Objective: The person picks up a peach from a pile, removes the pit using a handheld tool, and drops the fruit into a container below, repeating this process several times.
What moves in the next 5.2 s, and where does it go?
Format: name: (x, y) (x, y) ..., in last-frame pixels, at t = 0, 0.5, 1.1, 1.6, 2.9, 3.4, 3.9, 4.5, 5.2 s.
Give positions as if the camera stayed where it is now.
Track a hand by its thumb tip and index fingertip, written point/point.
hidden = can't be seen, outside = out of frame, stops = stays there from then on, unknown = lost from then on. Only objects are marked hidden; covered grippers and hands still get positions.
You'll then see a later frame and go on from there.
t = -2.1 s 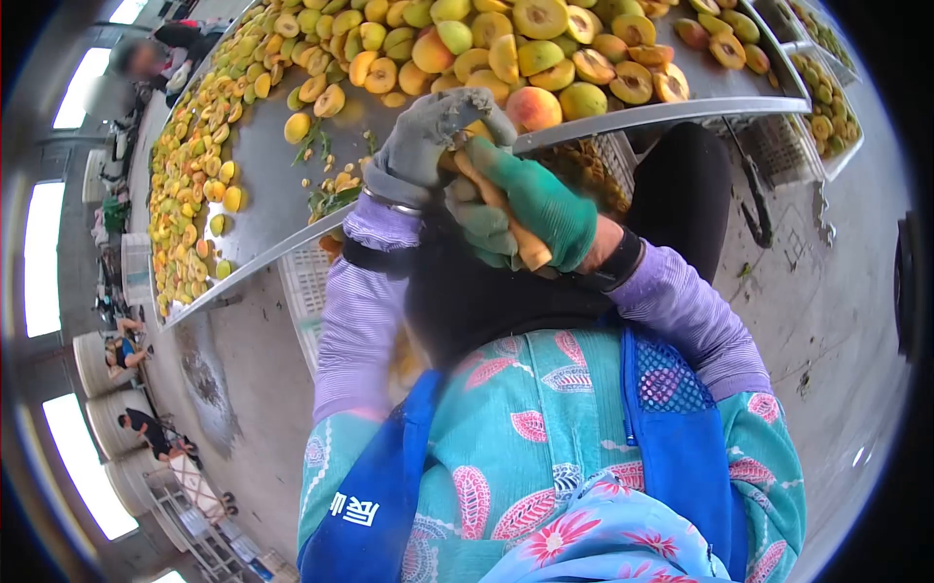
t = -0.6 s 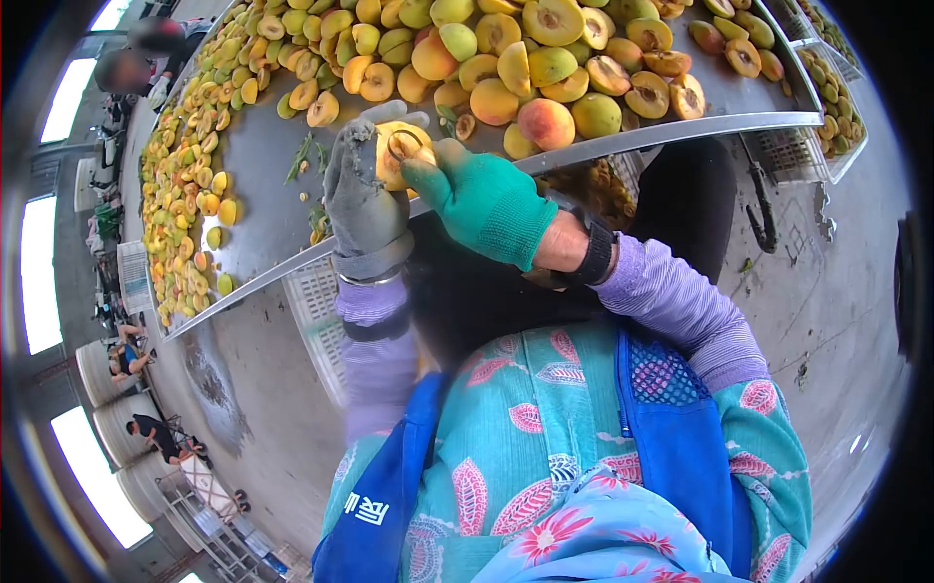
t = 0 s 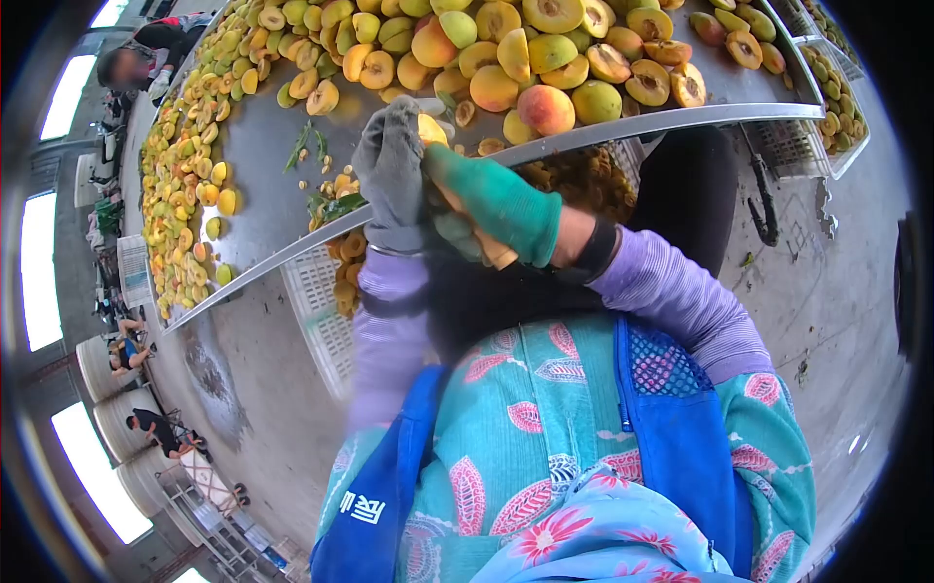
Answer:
wooden-handled pitting tool: (470, 219) (461, 191) (512, 217) (449, 160) (503, 179) (498, 185) (507, 181) (517, 193) (536, 215)
peach half: (323, 98) (323, 98) (334, 99) (411, 137) (459, 110) (477, 82) (490, 95) (420, 137) (334, 200)
left hand: (400, 109)/(428, 108) (394, 94)/(440, 105) (340, 106)/(329, 89) (410, 126)/(406, 106) (440, 82)/(447, 69) (457, 40)/(469, 51) (484, 64)/(487, 73) (506, 95)/(500, 109) (307, 170)/(332, 173)
right hand: (431, 153)/(426, 203) (434, 134)/(430, 186) (478, 159)/(484, 207) (422, 168)/(439, 157) (459, 115)/(473, 171) (465, 93)/(453, 143) (474, 106)/(467, 150) (474, 117)/(475, 177) (493, 142)/(501, 200)

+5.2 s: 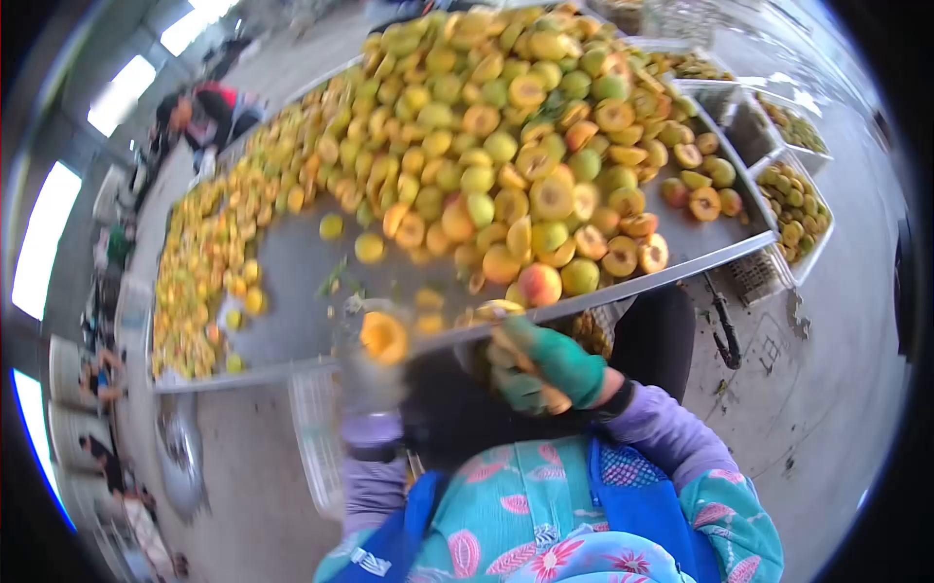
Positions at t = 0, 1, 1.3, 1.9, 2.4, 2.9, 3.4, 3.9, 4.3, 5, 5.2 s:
wooden-handled pitting tool: (527, 366) (543, 347) (502, 308) (498, 366) (512, 369) (529, 377) (535, 353) (473, 312) (479, 332) (486, 378) (530, 381)
peach half: (369, 248) (431, 261) (472, 292) (487, 300) (508, 297) (382, 366) hidden hidden hidden hidden hidden
peach half: (410, 230) (410, 230) (410, 230) (410, 230) (410, 230) (410, 230) (400, 222) (451, 296) (464, 302) (439, 318) hidden
left hand: (366, 309)/(382, 316) (442, 268)/(441, 250) (468, 279)/(477, 262) (465, 279)/(480, 273) (503, 273)/(508, 276) (381, 328)/(394, 327) (399, 221)/(389, 205) (425, 277)/(447, 266) (433, 274)/(448, 270) (406, 307)/(430, 300) (364, 350)/(357, 345)
right hand: (502, 315)/(504, 355) (521, 314)/(507, 307) (486, 315)/(503, 311) (480, 326)/(473, 330) (499, 310)/(489, 348) (512, 332)/(509, 358) (520, 309)/(516, 335) (454, 315)/(469, 310) (455, 324)/(460, 324) (472, 339)/(474, 374) (509, 345)/(508, 373)

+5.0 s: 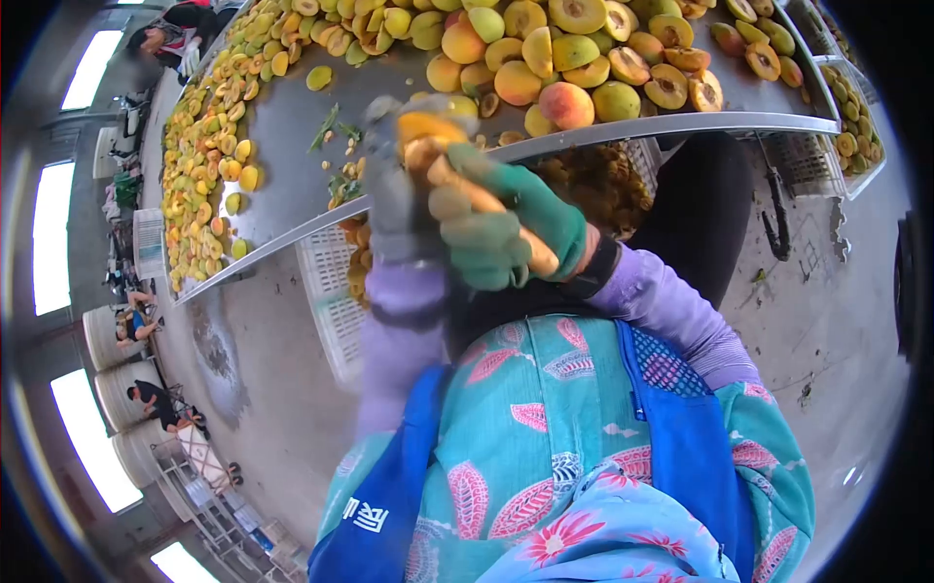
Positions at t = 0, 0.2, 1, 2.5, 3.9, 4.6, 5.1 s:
wooden-handled pitting tool: (489, 208) (556, 222) (495, 146) (519, 196) (524, 121) (492, 160) (508, 214)
peach half: (445, 74) (445, 74) (445, 74) (445, 74) (435, 92) (476, 125) (499, 111)
left hand: (384, 129)/(418, 119) (351, 197)/(346, 194) (432, 84)/(477, 85) (436, 81)/(481, 94) (442, 100)/(441, 76) (443, 88)/(467, 93) (498, 79)/(495, 72)
right hand: (468, 155)/(470, 203) (528, 176)/(527, 211) (479, 136)/(482, 157) (493, 136)/(489, 181) (511, 114)/(510, 138) (473, 154)/(480, 164) (487, 122)/(473, 169)

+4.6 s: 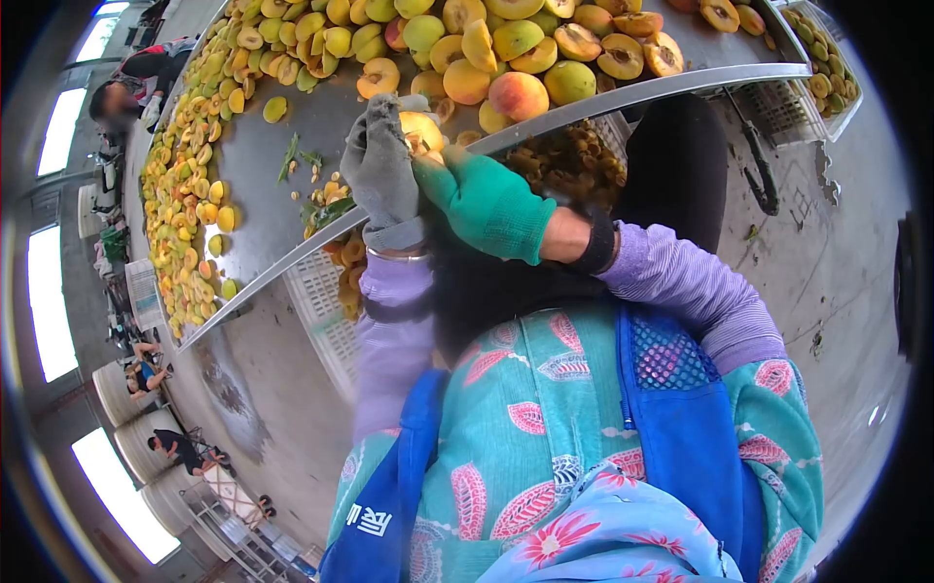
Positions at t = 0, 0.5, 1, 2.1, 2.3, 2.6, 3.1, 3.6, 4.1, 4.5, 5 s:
wooden-handled pitting tool: (444, 169) (466, 223) (472, 217) (493, 203) (484, 164) (439, 138) (474, 215) (455, 193) (462, 234) (523, 184) (453, 139)
peach half: (420, 137) (441, 117) (447, 112) hidden hidden hidden hidden hidden hidden hidden hidden
peach half: (378, 79) (378, 79) (378, 79) (378, 79) (396, 77) (418, 114) (444, 117) (403, 124) (324, 247) hidden hidden
peach half: hidden hidden hidden hidden hidden hidden hidden (436, 89) (436, 89) (443, 79) (427, 110)
left hand: (380, 105)/(407, 105) (434, 85)/(432, 77) (435, 91)/(441, 77) (348, 102)/(330, 96) (407, 77)/(385, 61) (412, 101)/(410, 84) (426, 74)/(444, 80) (369, 90)/(411, 96) (314, 237)/(342, 223) (442, 89)/(436, 62) (431, 98)/(430, 95)
right hand: (420, 168)/(434, 174) (427, 133)/(424, 183) (443, 125)/(428, 171) (462, 144)/(458, 196) (458, 108)/(466, 144) (421, 137)/(447, 140) (433, 135)/(432, 175) (415, 130)/(423, 186) (427, 177)/(423, 237) (504, 106)/(490, 152) (440, 147)/(464, 147)

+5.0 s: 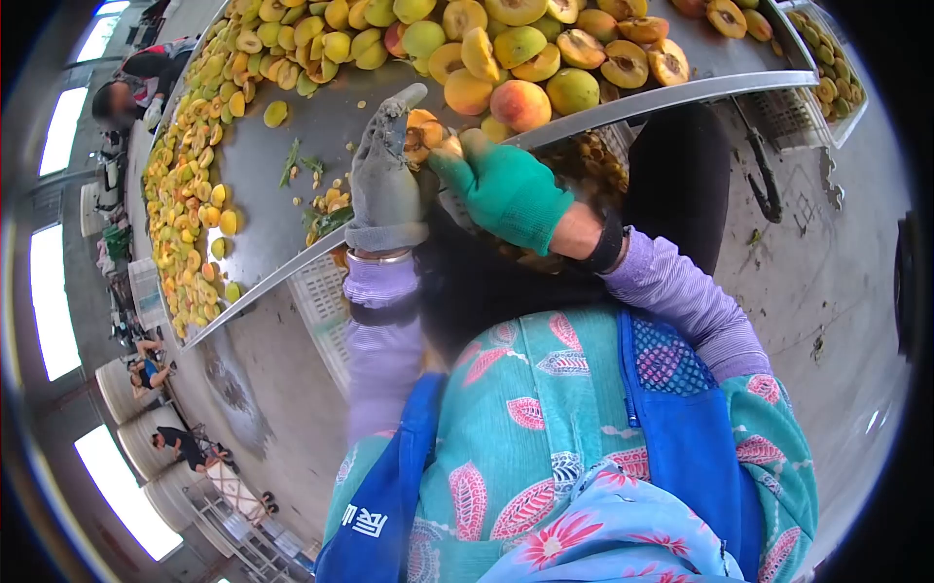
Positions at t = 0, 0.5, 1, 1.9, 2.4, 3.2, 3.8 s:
wooden-handled pitting tool: (452, 153) (459, 172) (482, 215) (474, 135) (505, 215) (498, 166) (499, 226)
peach half: (479, 55) (479, 55) (479, 55) (450, 111) (460, 110) (482, 121) (346, 188)
left hand: (430, 115)/(430, 108) (396, 103)/(432, 105) (393, 134)/(437, 123) (453, 110)/(450, 88) (431, 108)/(446, 91) (453, 100)/(477, 93) (352, 177)/(363, 155)
right hand: (439, 163)/(464, 160) (435, 155)/(446, 179) (450, 159)/(458, 213) (458, 141)/(479, 150) (461, 125)/(461, 172) (471, 152)/(468, 185) (470, 160)/(475, 223)

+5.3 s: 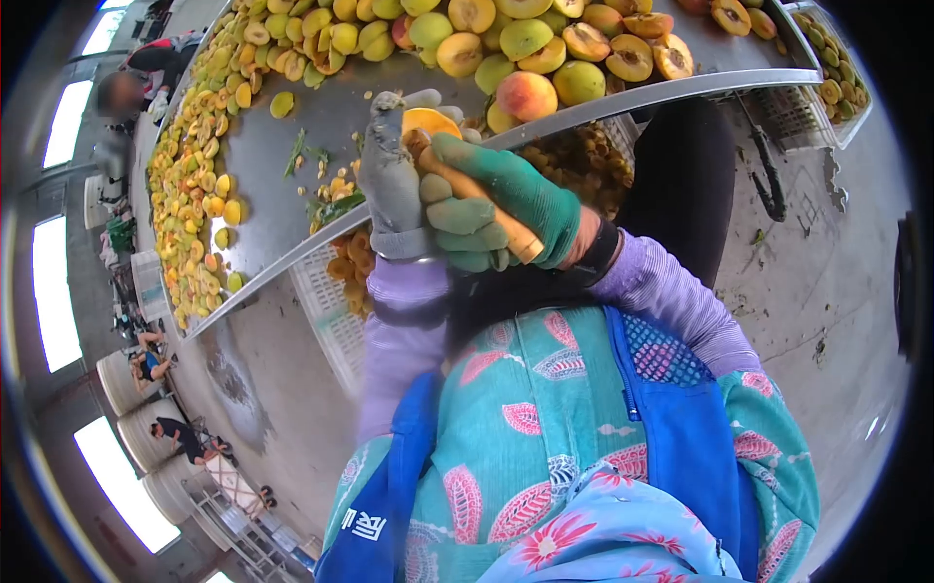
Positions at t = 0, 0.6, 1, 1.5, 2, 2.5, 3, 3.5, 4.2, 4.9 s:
wooden-handled pitting tool: (474, 197) (527, 211) (548, 158) (453, 161) (490, 226) (497, 232) (521, 206) (530, 156) (458, 134) (467, 146)
peach half: hidden hidden (443, 84) (434, 138) (447, 134) (459, 122) (322, 239) hidden hidden hidden
yellow-green peach half: hidden hidden hidden hidden hidden hidden hidden (427, 27) (435, 106) (450, 123)
left hand: (380, 100)/(428, 103) (302, 204)/(293, 201) (438, 88)/(442, 57) (409, 121)/(421, 106) (408, 109)/(432, 99) (415, 79)/(454, 79) (324, 211)/(334, 194) (432, 17)/(431, 14) (388, 73)/(433, 75) (416, 78)/(458, 84)
right hand: (445, 140)/(442, 193) (501, 151)/(492, 196) (530, 97)/(516, 126) (442, 170)/(461, 168) (443, 164)/(451, 191) (448, 144)/(453, 185) (492, 140)/(505, 196) (508, 83)/(495, 122) (435, 130)/(440, 134) (449, 148)/(456, 164)

